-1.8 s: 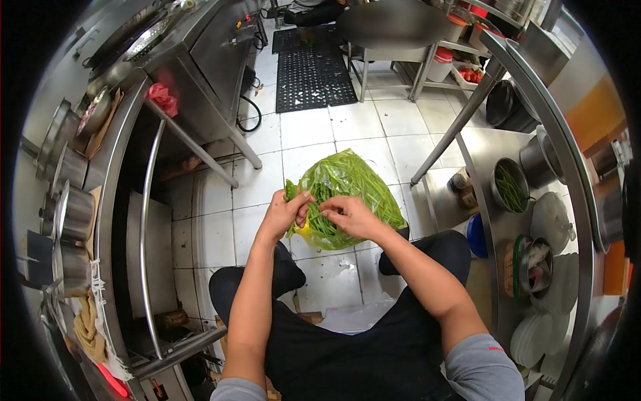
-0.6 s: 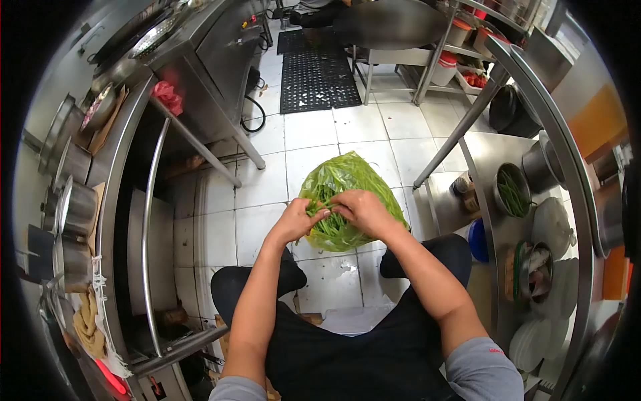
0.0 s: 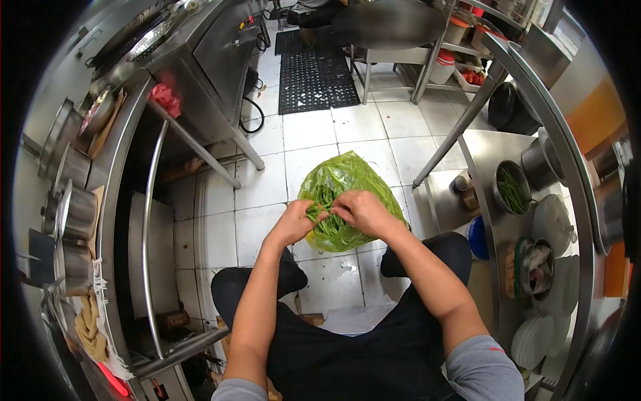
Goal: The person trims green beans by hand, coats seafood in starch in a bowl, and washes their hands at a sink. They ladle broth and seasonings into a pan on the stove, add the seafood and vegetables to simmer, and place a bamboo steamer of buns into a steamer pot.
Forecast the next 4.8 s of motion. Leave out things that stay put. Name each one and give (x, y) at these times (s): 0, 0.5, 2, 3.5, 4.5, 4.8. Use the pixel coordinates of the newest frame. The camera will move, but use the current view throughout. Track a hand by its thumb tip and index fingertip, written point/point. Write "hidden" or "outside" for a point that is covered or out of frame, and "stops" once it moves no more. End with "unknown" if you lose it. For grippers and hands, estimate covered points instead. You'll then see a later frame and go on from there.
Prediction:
bunch of green beans: (314, 213) (298, 200) (309, 206) (313, 217) (317, 208) (316, 208)
left hand: (328, 212)/(320, 214) (316, 200)/(313, 209) (327, 204)/(325, 209) (310, 223)/(312, 214) (324, 216)/(321, 207) (326, 216)/(320, 208)
right hand: (337, 210)/(340, 207) (335, 204)/(338, 205) (333, 194)/(332, 194) (342, 226)/(343, 223) (334, 214)/(336, 211) (335, 207)/(337, 207)

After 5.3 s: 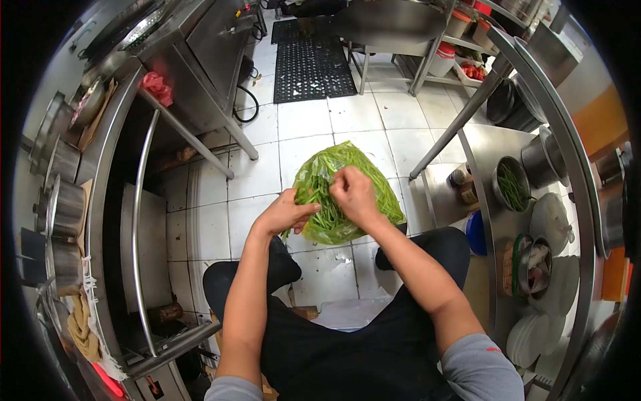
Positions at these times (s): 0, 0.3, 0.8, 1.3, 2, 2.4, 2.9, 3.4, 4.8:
bunch of green beans: (298, 206) (286, 185) (290, 189) (308, 199) (304, 198) (289, 187) (279, 181) (320, 207) (267, 179)
left hand: (320, 206)/(311, 209) (301, 182)/(297, 193) (304, 187)/(301, 192) (311, 204)/(311, 202) (316, 200)/(314, 202) (306, 183)/(310, 192) (291, 172)/(294, 178) (317, 212)/(323, 202) (282, 169)/(290, 176)
right hand: (333, 186)/(336, 182) (323, 206)/(322, 201) (325, 220)/(327, 220) (321, 214)/(327, 211) (342, 182)/(345, 182) (324, 211)/(325, 209) (329, 212)/(333, 211) (336, 209)/(342, 209) (327, 205)/(327, 199)

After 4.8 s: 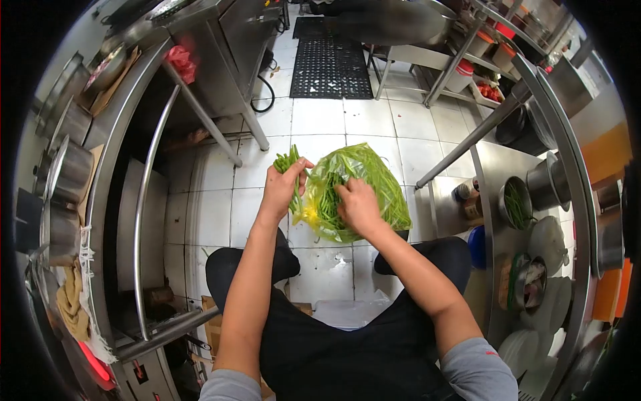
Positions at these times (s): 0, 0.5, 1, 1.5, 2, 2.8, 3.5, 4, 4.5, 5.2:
bunch of green beans: (288, 168) (319, 186) (330, 198) (301, 176) (279, 174) (315, 194) (307, 182) (314, 181) (298, 172) (332, 194)
left hand: (305, 161)/(312, 169) (331, 190)/(332, 185) (336, 202)/(333, 198) (318, 172)/(319, 183) (289, 158)/(292, 167) (321, 203)/(315, 204) (323, 184)/(318, 198) (331, 181)/(333, 185) (313, 168)/(316, 176) (336, 202)/(338, 192)
right hand: (341, 203)/(342, 196) (346, 193)/(352, 193) (356, 192)/(362, 191) (344, 202)/(342, 198) (330, 205)/(330, 200) (331, 203)/(335, 198) (346, 196)/(341, 186) (341, 199)/(341, 198) (351, 193)/(355, 192) (340, 208)/(345, 207)

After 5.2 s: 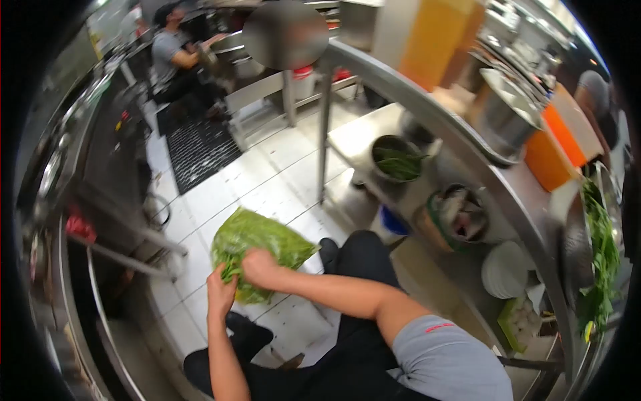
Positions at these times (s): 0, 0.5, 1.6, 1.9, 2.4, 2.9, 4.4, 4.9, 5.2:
bunch of green beans: (229, 271) (228, 272) (189, 270) (179, 275) (230, 270) (223, 274) (220, 263) (217, 262) (209, 274)
left hand: (236, 275)/(233, 266) (233, 273)/(231, 268) (195, 262)/(196, 264) (185, 265)/(190, 270) (241, 273)/(241, 271) (235, 275)/(236, 279) (223, 256)/(224, 254) (216, 255)/(222, 255) (220, 265)/(223, 267)
right hand: (248, 274)/(252, 270) (242, 266)/(246, 261) (242, 247)/(244, 248) (253, 273)/(254, 268) (245, 259)/(246, 257) (237, 258)/(240, 257) (247, 258)/(245, 255) (241, 261)/(244, 261) (233, 254)/(228, 247)

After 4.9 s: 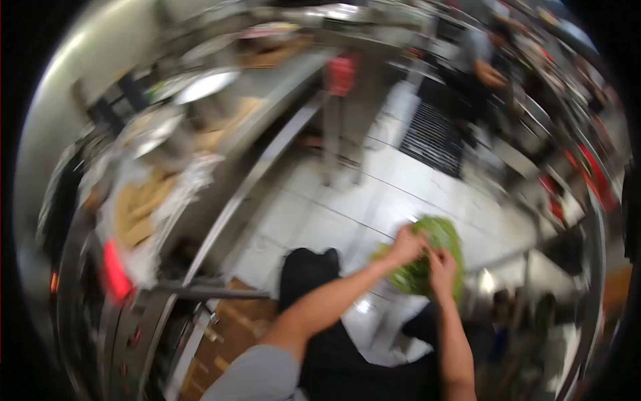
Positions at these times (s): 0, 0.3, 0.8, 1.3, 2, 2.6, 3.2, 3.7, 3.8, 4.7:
bunch of green beans: (419, 235) (416, 237) (419, 245) (415, 232) (423, 239) (420, 235) (414, 230) (416, 220) (420, 217) (451, 218)
left hand: (426, 232)/(426, 236) (430, 244)/(426, 245) (426, 253)/(419, 256) (427, 239)/(422, 241) (436, 251)/(432, 253) (433, 242)/(432, 246) (425, 236)/(420, 241) (426, 221)/(425, 223) (431, 219)/(428, 223) (463, 218)/(460, 219)
right hand: (432, 255)/(431, 257) (445, 250)/(447, 241) (444, 248)/(449, 248) (438, 252)/(441, 248) (446, 249)/(442, 245) (430, 254)/(428, 255) (431, 254)/(430, 249) (440, 250)/(439, 251) (441, 248)/(439, 244) (428, 276)/(440, 261)

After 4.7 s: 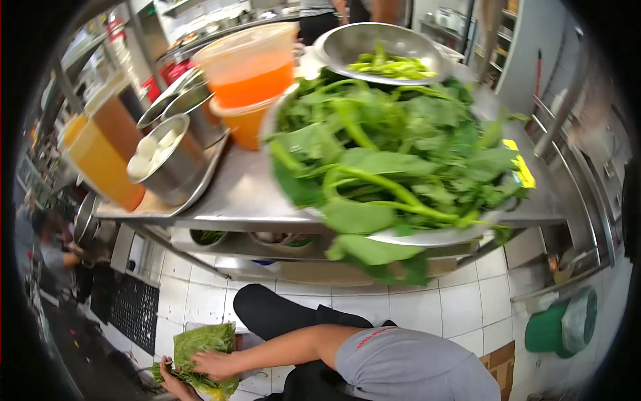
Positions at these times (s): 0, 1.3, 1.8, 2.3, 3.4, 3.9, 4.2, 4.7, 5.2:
white rectangular plastic tray: hidden hidden hidden outside hidden (445, 94) (439, 116) (441, 103) (438, 73)
left hand: (157, 363)/(161, 358) (197, 289)/(177, 279) (218, 363)/(215, 360) (227, 386)/(231, 385) (276, 375)/(285, 380) outside outside outside outside
right hand: (213, 375)/(197, 369) (258, 373)/(254, 369) (257, 361)/(261, 367) (252, 382)/(265, 385) (449, 92)/(450, 94) (419, 100)/(412, 93) (413, 114)/(409, 107) (438, 95)/(439, 90) (415, 86)/(410, 84)

